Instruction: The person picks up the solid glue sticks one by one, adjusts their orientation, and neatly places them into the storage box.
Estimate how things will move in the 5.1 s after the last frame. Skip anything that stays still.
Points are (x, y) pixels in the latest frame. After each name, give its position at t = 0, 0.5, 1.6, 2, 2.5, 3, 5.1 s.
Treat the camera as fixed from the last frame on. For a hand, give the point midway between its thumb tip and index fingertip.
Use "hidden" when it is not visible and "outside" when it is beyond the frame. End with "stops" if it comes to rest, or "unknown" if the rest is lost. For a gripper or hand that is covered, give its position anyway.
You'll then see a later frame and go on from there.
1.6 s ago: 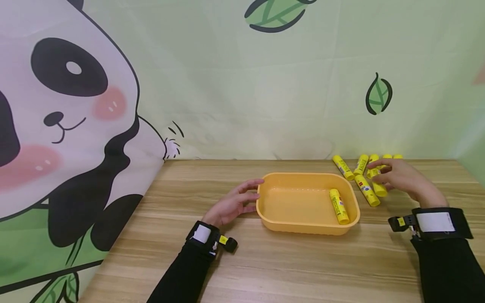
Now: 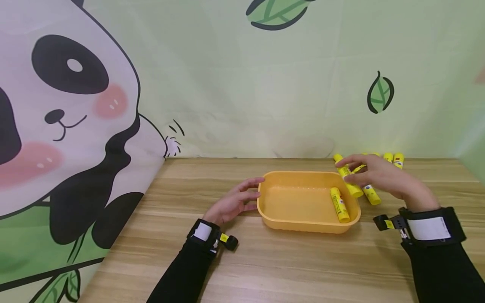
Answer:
yellow glue stick: (351, 182) (342, 186) (335, 188) (334, 190) (334, 194) (335, 196) (330, 204)
right hand: (329, 172) (320, 177) (315, 182) (313, 186) (313, 189) (315, 191) (309, 191)

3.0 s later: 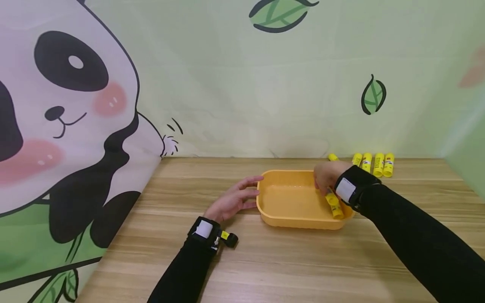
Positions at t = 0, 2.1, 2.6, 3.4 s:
right hand: (311, 189) (305, 189) (303, 176) (320, 158)

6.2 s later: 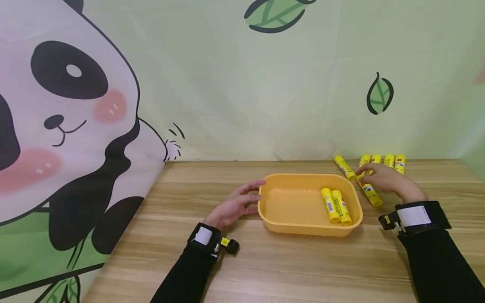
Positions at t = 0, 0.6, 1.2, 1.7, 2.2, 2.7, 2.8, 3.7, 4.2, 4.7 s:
yellow glue stick: (370, 191) (370, 191) (367, 192) (367, 192) (367, 189) (367, 186) (368, 184) (357, 185) (351, 186) (345, 191)
right hand: (347, 175) (345, 180) (347, 184) (347, 184) (346, 180) (345, 177) (346, 175) (331, 176) (325, 178) (320, 183)

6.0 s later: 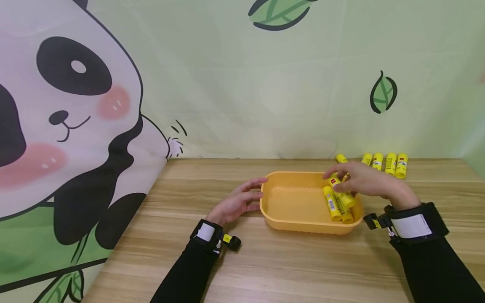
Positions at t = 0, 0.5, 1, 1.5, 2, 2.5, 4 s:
yellow glue stick: (342, 192) (340, 192) (341, 192) (340, 192) (337, 194) (334, 198) (330, 201)
right hand: (317, 182) (316, 182) (316, 182) (317, 183) (314, 185) (311, 189) (309, 193)

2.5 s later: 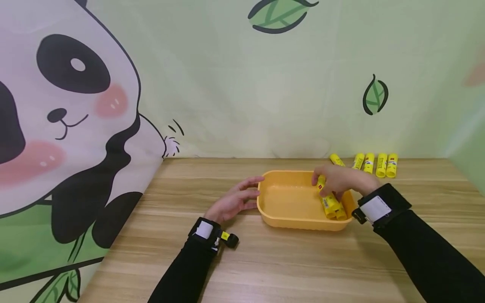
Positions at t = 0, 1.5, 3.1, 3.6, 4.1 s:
yellow glue stick: (328, 196) (325, 199) (318, 203) stops

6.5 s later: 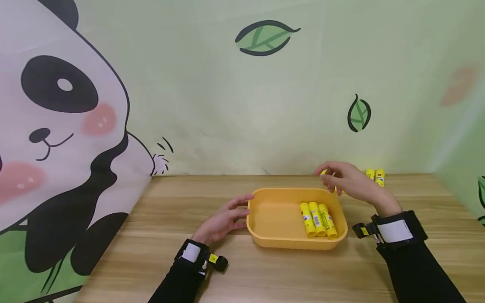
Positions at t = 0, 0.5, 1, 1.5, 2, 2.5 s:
right hand: (308, 176) (317, 174) (323, 171) stops

